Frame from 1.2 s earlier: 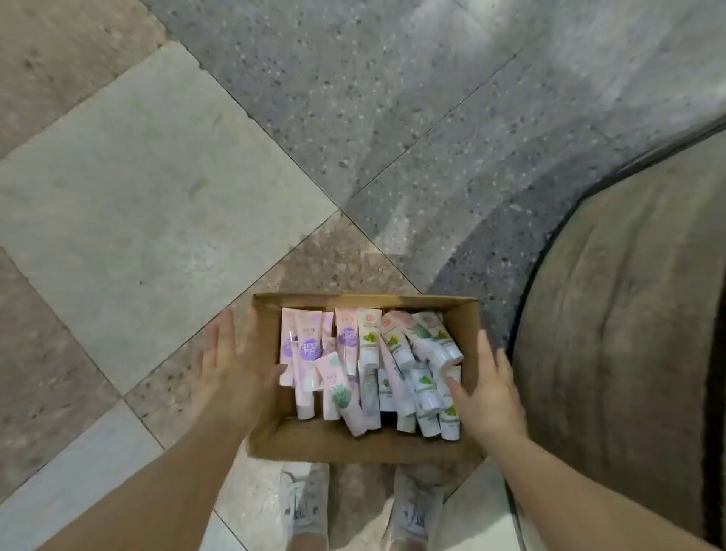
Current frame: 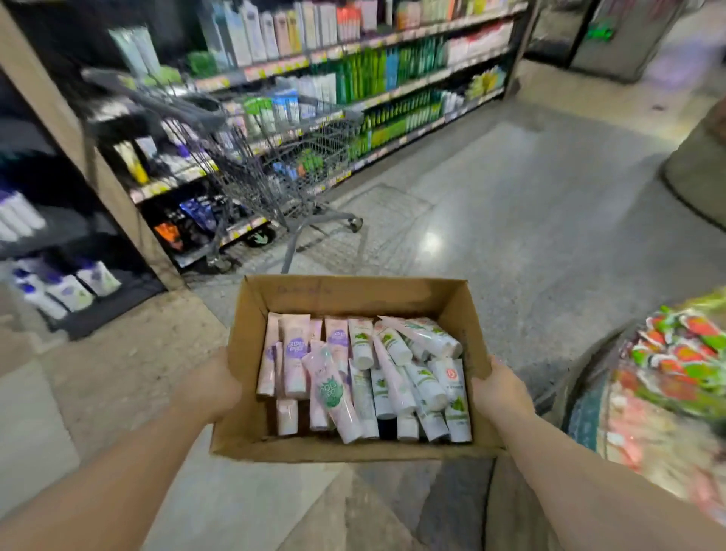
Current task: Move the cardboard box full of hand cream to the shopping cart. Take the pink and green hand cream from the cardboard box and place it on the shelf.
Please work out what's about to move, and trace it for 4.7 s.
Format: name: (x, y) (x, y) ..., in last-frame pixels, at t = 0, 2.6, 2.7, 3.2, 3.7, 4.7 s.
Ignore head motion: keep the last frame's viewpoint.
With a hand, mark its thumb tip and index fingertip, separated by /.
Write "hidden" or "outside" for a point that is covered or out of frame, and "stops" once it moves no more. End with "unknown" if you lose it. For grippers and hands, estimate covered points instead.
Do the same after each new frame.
cardboard box: (357, 369) (303, 166) stops
pink and green hand cream tube: (331, 392) (331, 392) (331, 392) (331, 392) (300, 153) (278, 127)
pink and green hand cream tube: (392, 375) (392, 375) (392, 375) (392, 375) (309, 145) (295, 130)
left hand: (244, 373)/(237, 361) (272, 180)/(261, 182) (275, 176)/(262, 179) (281, 149)/(268, 151) (292, 150)/(289, 156) (284, 126)/(284, 129)
right hand: (473, 368)/(472, 368) (331, 133)/(330, 133) (333, 133)/(331, 134) (318, 129)/(317, 129) (312, 144)/(314, 144) (299, 133)/(298, 134)

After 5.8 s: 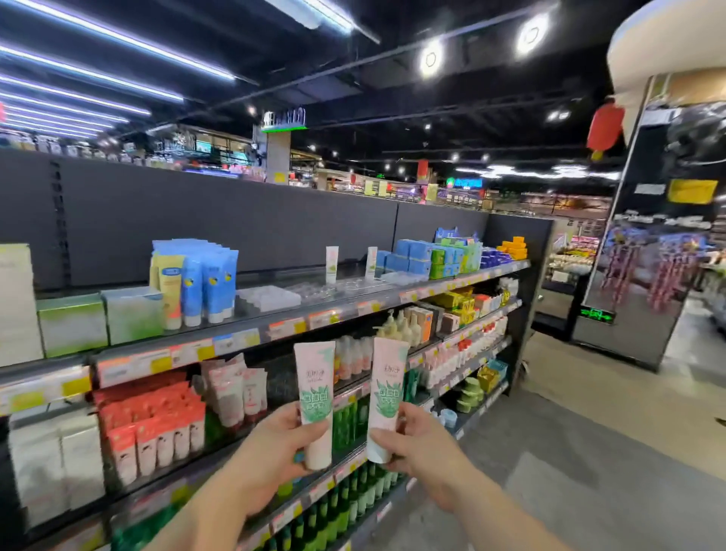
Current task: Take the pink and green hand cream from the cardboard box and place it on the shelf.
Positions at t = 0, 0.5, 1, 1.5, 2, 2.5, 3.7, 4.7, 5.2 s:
pink and green hand cream tube: (316, 402) (366, 289) (388, 259) (398, 259) (411, 253) (422, 251) (406, 261) hidden hidden
pink and green hand cream tube: (387, 399) (409, 302) (423, 255) (401, 262) (419, 254) (419, 254) (419, 254) hidden hidden
left hand: (327, 425)/(327, 407) (373, 301)/(375, 295) (394, 266)/(391, 262) (401, 267)/(397, 263) (414, 262)/(409, 256) (411, 274)/(402, 274) (403, 274)/(399, 277) (286, 399)/(228, 387) unknown
right hand: (370, 438)/(374, 415) (398, 320)/(400, 313) (415, 267)/(416, 263) (400, 276)/(397, 271) (418, 262)/(413, 256) (417, 262)/(418, 256) (402, 275)/(404, 270) (301, 390)/(274, 359) outside

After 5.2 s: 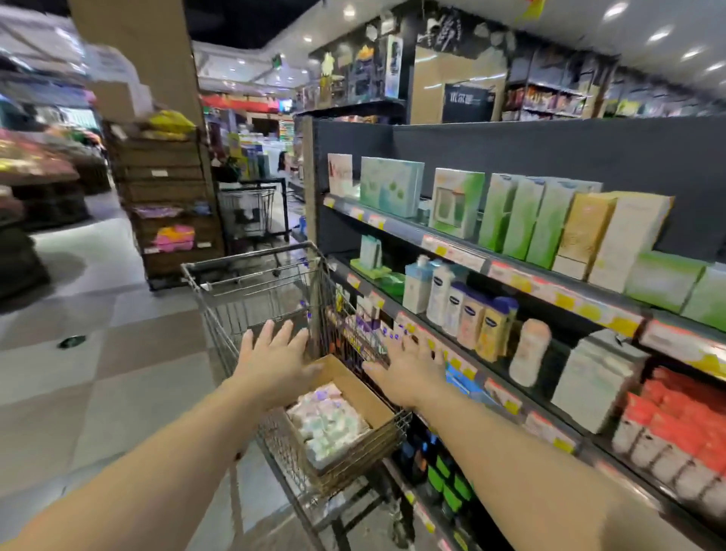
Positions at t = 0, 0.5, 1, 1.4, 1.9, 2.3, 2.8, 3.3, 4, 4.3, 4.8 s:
pink and green hand cream tube: hidden hidden (360, 442) (360, 442) (360, 442) (353, 443) (364, 424) (372, 413) (374, 400) (387, 366) (565, 400)
white hand cream tube: hidden hidden hidden (340, 412) (340, 412) (340, 412) (340, 412) (346, 421) (340, 406) (358, 350) (507, 350)
left hand: (325, 357)/(306, 321) (322, 327)/(317, 308) (332, 343)/(336, 332) (324, 376)/(331, 367) (327, 389)/(331, 389) (332, 390)/(335, 391) (340, 407)/(338, 410) (345, 411)/(344, 412) (338, 401)/(334, 405) (355, 349)/(358, 348) (498, 363)/(506, 358)
right hand: (364, 359)/(388, 331) (370, 336)/(385, 332) (363, 363)/(376, 364) (350, 401)/(361, 405) (352, 420)/(362, 422) (345, 423)/(350, 430) (347, 411)/(357, 404) (352, 398)/(362, 394) (355, 389)/(366, 386) (365, 355)/(377, 356) (511, 391)/(538, 388)

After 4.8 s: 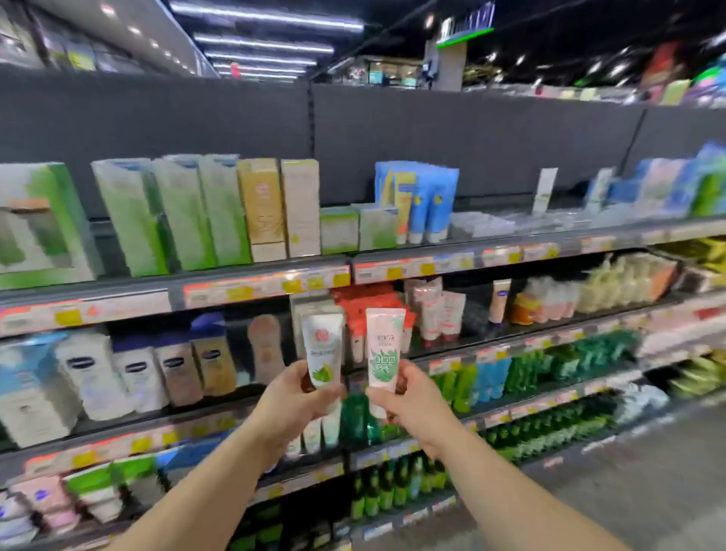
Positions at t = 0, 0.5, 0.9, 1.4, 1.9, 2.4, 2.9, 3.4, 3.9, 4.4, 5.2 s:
pink and green hand cream tube: (383, 360) outside outside outside (671, 188) (669, 191) (683, 188) stops
white hand cream tube: (323, 364) outside (725, 235) (673, 186) (653, 188) (658, 190) (660, 181) (595, 183) (585, 187) (586, 194) (605, 188)
left hand: (344, 384)/(336, 372) outside outside (683, 201)/(681, 192) (664, 202)/(658, 192) (668, 203)/(658, 193) (658, 197)/(662, 184) (603, 195)/(593, 189) (592, 196)/(585, 190) (591, 202)/(582, 195) (601, 195)/(578, 183)
right hand: (365, 395)/(374, 371) outside outside (713, 201)/(715, 197) (668, 202)/(668, 198) (668, 206)/(670, 189) (666, 190)/(661, 181) (619, 216)/(609, 215) (656, 204)/(606, 208) (646, 209)/(604, 208) (626, 213)/(606, 206)

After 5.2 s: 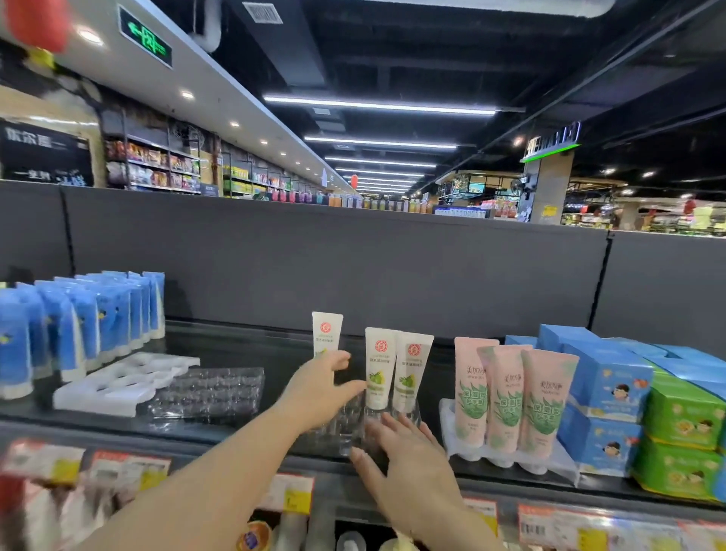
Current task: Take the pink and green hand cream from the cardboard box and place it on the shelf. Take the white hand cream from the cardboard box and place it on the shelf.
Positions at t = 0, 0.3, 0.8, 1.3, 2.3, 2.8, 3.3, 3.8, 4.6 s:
left hand: (365, 383)/(349, 349) (194, 414)/(195, 389) outside outside outside outside outside outside outside
right hand: (350, 442)/(361, 408) (200, 440)/(226, 399) outside outside outside outside outside outside outside

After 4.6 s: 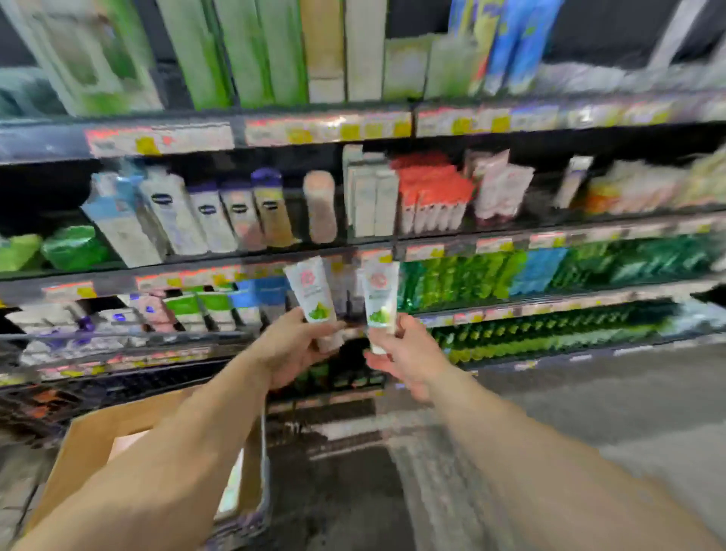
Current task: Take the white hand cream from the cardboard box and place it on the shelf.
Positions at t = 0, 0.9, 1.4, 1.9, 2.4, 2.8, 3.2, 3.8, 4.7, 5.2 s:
white hand cream tube: (314, 300) outside outside (725, 28) (725, 32) (714, 35) (717, 41) (720, 39) (725, 37) (725, 37)
white hand cream tube: (380, 304) outside outside outside outside outside outside outside (691, 44) (698, 43)
left hand: (338, 328)/(339, 310) outside outside outside/(722, 36) outside/(722, 38) (720, 52)/(713, 43) (723, 58)/(717, 47) outside (702, 52)/(708, 36) (717, 45)/(704, 32)
right hand: (368, 338)/(371, 327) outside outside outside outside outside outside outside outside/(719, 65) outside/(720, 67)

